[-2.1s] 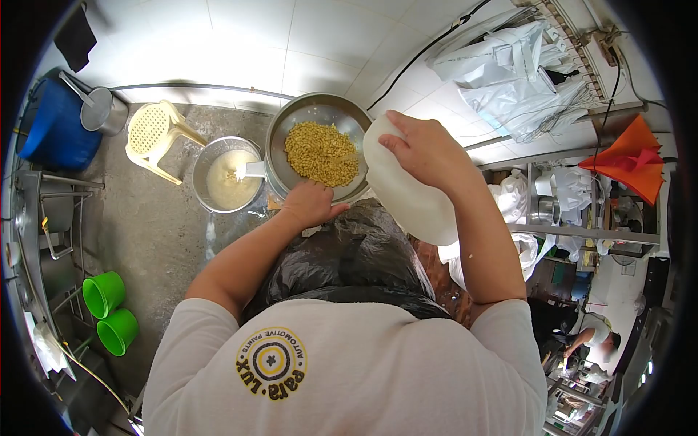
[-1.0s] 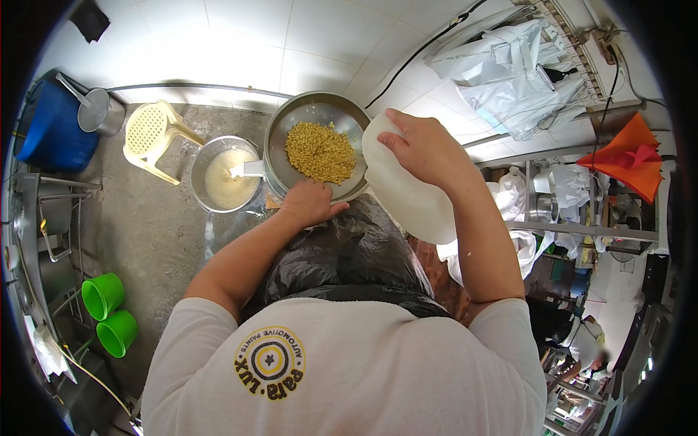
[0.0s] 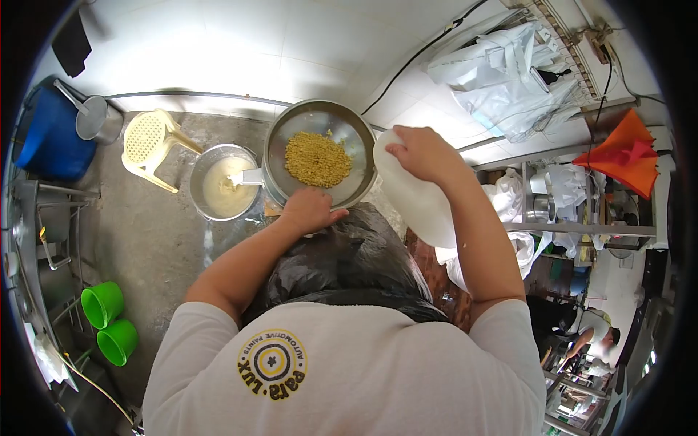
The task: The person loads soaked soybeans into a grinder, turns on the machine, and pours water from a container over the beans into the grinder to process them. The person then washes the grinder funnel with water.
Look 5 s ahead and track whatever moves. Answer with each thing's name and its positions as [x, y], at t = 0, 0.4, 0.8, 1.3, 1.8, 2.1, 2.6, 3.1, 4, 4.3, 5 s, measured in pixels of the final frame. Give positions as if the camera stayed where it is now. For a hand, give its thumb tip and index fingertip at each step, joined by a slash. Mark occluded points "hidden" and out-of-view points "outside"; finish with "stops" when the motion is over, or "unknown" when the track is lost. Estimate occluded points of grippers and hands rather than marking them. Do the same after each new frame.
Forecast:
white plastic jug: [412, 194] [377, 141] [346, 178] [399, 194] [403, 221] [404, 298] [372, 409] outside outside outside outside
left hand: [345, 213]/[322, 205] [343, 213]/[321, 207] [343, 211]/[323, 205] [341, 213]/[321, 207] [343, 215]/[318, 208] [346, 218]/[322, 209] [326, 222]/[313, 204] [393, 343]/[389, 330] outside outside outside
right hand: [390, 145]/[399, 137] [340, 91]/[354, 83] [326, 136]/[330, 112] [374, 156]/[384, 139] [412, 204]/[425, 184] [407, 318]/[414, 307] [368, 416]/[367, 415] outside outside outside outside

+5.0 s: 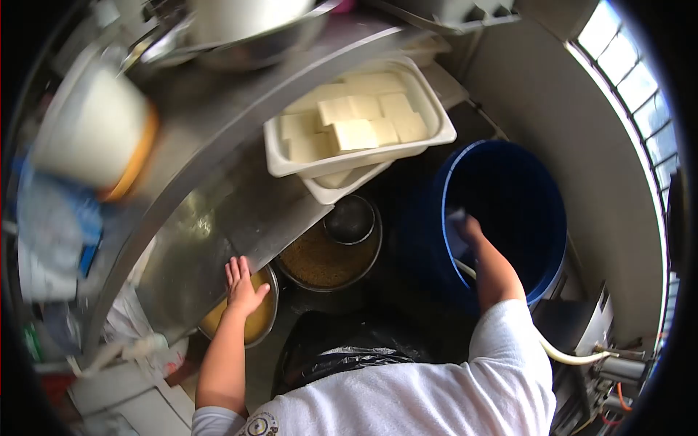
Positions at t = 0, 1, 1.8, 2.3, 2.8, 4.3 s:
white plastic jug: [458, 231] [217, 384] outside outside outside hidden
left hand: [267, 287]/[240, 257] outside outside outside outside outside
right hand: [454, 221]/[457, 218] [195, 381]/[209, 375] outside outside outside outside

